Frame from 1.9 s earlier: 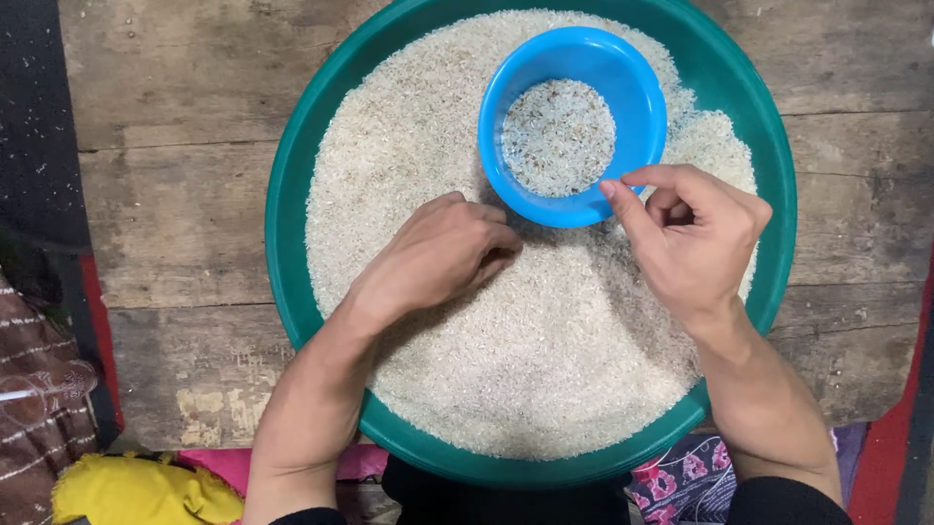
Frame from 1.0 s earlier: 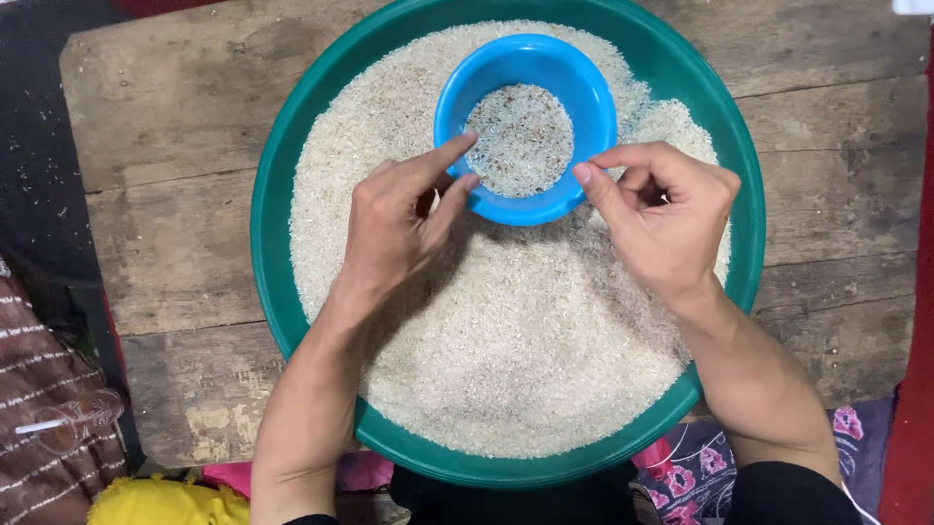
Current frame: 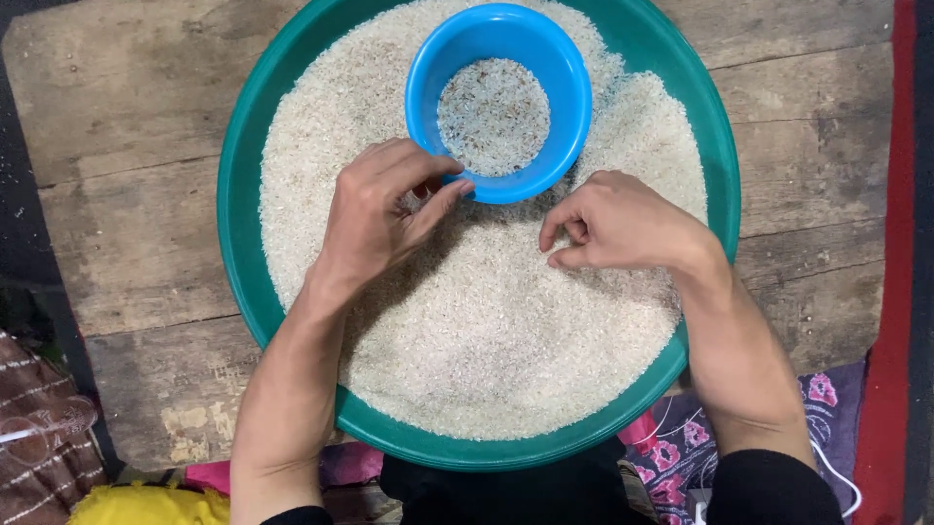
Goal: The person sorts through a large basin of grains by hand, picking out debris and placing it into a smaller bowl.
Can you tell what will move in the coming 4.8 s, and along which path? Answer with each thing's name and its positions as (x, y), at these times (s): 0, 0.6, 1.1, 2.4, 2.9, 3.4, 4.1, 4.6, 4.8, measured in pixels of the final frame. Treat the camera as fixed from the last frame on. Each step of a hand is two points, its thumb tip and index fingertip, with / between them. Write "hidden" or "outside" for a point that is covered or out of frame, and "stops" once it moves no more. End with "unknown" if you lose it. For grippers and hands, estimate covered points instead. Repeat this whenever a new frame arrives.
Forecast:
left hand: (466, 181)/(465, 172) (482, 241)/(485, 238) (491, 252)/(496, 259) (443, 277)/(445, 261) (434, 300)/(443, 273) (440, 288)/(436, 282) (469, 214)/(466, 206) (474, 194)/(457, 198) (462, 188)/(453, 190)
right hand: (561, 253)/(555, 252) (567, 192)/(562, 176) (569, 133)/(566, 128) (520, 220)/(520, 210) (551, 158)/(559, 149) (476, 278)/(472, 278) (524, 230)/(517, 216) (545, 167)/(545, 166) (532, 178)/(533, 176)

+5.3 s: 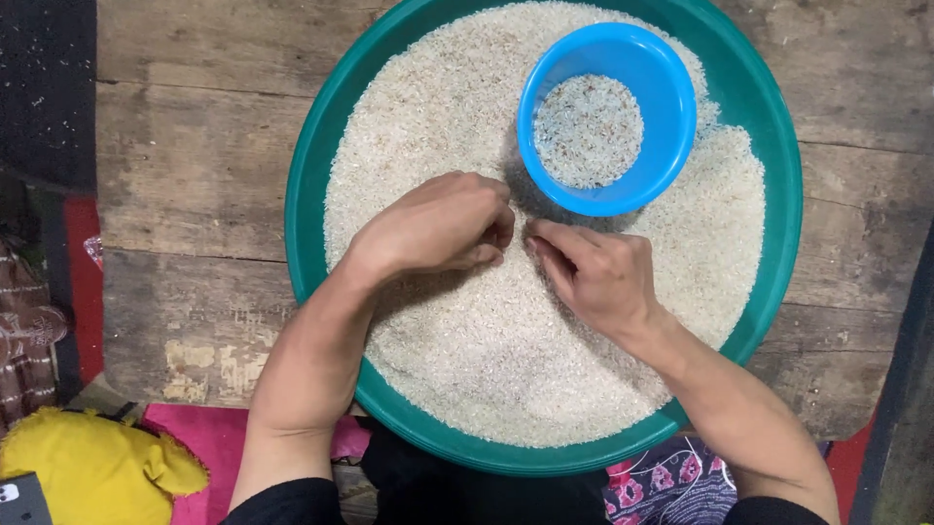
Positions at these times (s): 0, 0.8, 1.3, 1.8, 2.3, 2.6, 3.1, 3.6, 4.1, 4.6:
small grain debris bit: hidden hidden (532, 227) (662, 218) (625, 194) (611, 205) (603, 209) hidden hidden hidden
left hand: (497, 257)/(497, 251) (500, 256)/(502, 249) (493, 238)/(495, 239) (572, 180)/(578, 168) (540, 237)/(525, 225) (464, 326)/(484, 292) (480, 317)/(487, 299) (512, 271)/(502, 268) (590, 180)/(609, 159) (583, 200)/(567, 197)
right hand: (536, 237)/(537, 233) (543, 236)/(538, 229) (538, 230)/(534, 225) (643, 211)/(643, 199) (626, 207)/(634, 190) (611, 211)/(620, 200) (603, 215)/(610, 203) (553, 317)/(548, 315) (624, 207)/(643, 162) (660, 230)/(675, 235)

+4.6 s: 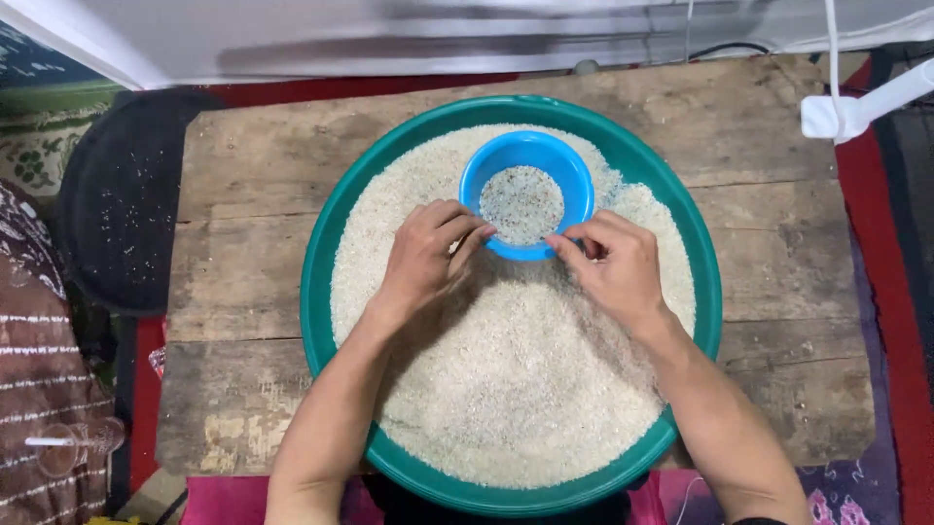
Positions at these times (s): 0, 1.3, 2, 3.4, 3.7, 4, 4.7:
small grain debris bit: hidden (576, 367) (572, 366) (569, 339) (573, 297) (563, 193) (555, 208)
left hand: (492, 225)/(486, 229) (477, 303)/(476, 301) (470, 322)/(470, 318) (491, 379)/(480, 387) (489, 337)/(489, 337) (493, 209)/(492, 208) (480, 235)/(482, 242)
right hand: (551, 239)/(563, 241) (583, 374)/(579, 367) (576, 368)/(576, 368) (572, 339)/(571, 335) (575, 293)/(576, 292) (574, 195)/(563, 190) (556, 211)/(556, 206)

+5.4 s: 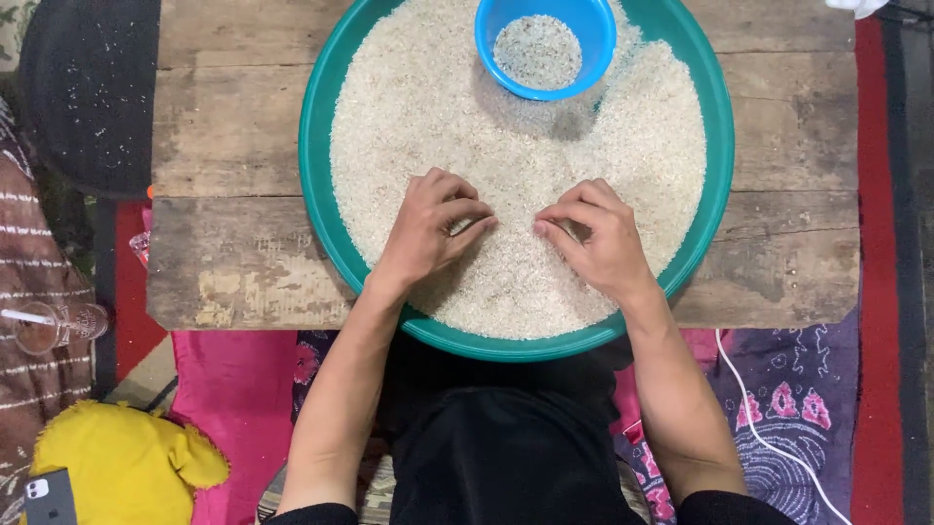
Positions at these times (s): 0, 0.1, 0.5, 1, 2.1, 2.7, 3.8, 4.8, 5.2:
left hand: (494, 220)/(490, 217) (493, 224)/(488, 223) (500, 170)/(495, 171) (506, 66)/(499, 70) (500, 219)/(499, 214) (507, 218)/(504, 213) (513, 206)/(507, 189) (510, 201)/(507, 200) (519, 77)/(519, 70)
right hand: (538, 222)/(540, 219) (543, 217)/(544, 215) (570, 151)/(569, 147) (577, 63)/(588, 63) (523, 211)/(521, 208) (523, 205)/(523, 208) (567, 86)/(572, 79) (573, 102)/(577, 98) (565, 121)/(570, 111)

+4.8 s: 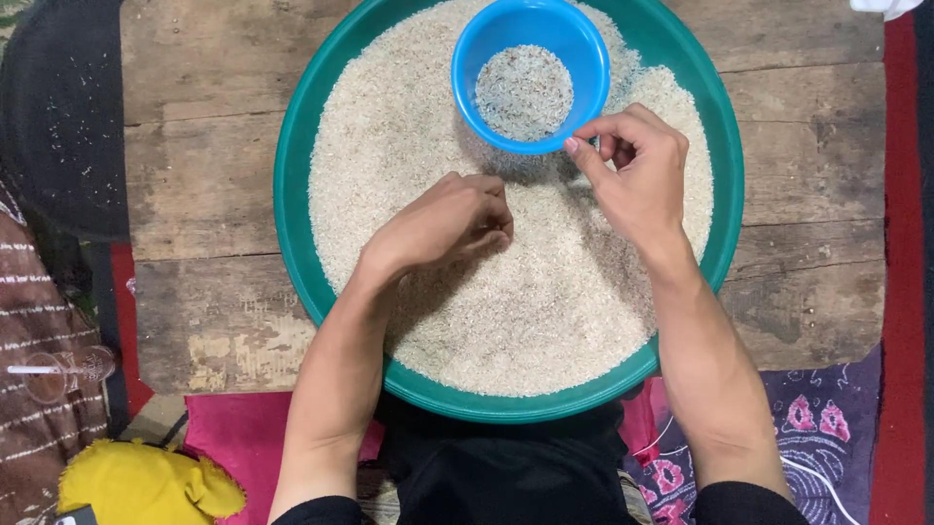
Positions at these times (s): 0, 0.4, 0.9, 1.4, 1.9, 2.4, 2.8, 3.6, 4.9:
small grain debris bit: hidden hidden hidden hidden hidden hidden hidden (555, 261) (607, 121)
left hand: (505, 243)/(502, 241) (511, 114)/(512, 105) (522, 190)/(505, 181) (489, 242)/(487, 241) (488, 199)/(495, 196) (502, 229)/(493, 218) (503, 226)/(505, 192) (533, 287)/(535, 248) (577, 262)/(571, 258)
right hand: (573, 137)/(578, 134) (564, 159)/(569, 150) (543, 214)/(544, 208) (536, 240)/(533, 234) (554, 201)/(551, 202) (571, 262)/(570, 252) (564, 281)/(564, 273) (556, 258)/(558, 257) (604, 130)/(615, 123)

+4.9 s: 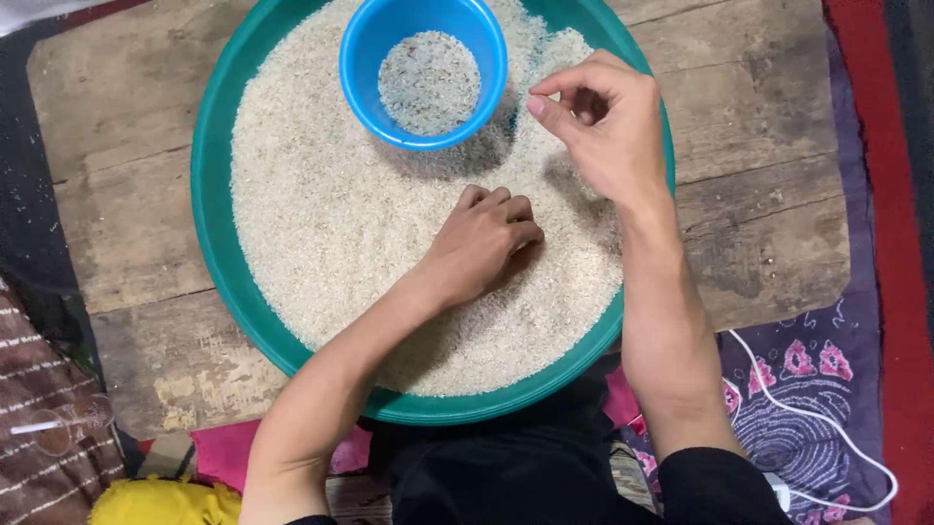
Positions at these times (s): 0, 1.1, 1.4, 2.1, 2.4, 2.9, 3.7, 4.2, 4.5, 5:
small grain debris bit: (530, 96) (623, 233) (614, 247) (612, 252) (616, 252) (568, 157) (454, 107) hidden hidden hidden
left hand: (533, 248)/(528, 244) (469, 115)/(450, 114) (580, 247)/(584, 236) (590, 245)/(587, 248) (586, 244)/(583, 243) (448, 133)/(443, 130) (414, 122)/(403, 122) (383, 262)/(385, 247) (393, 276)/(393, 265) (397, 274)/(401, 264)
right hand: (529, 106)/(539, 98) (622, 238)/(623, 225) (618, 249)/(617, 244) (614, 251)/(614, 249) (617, 250)/(619, 250) (571, 152)/(574, 150) (452, 102)/(454, 101) (408, 276)/(407, 273) (425, 298)/(423, 287) (418, 295)/(425, 290)

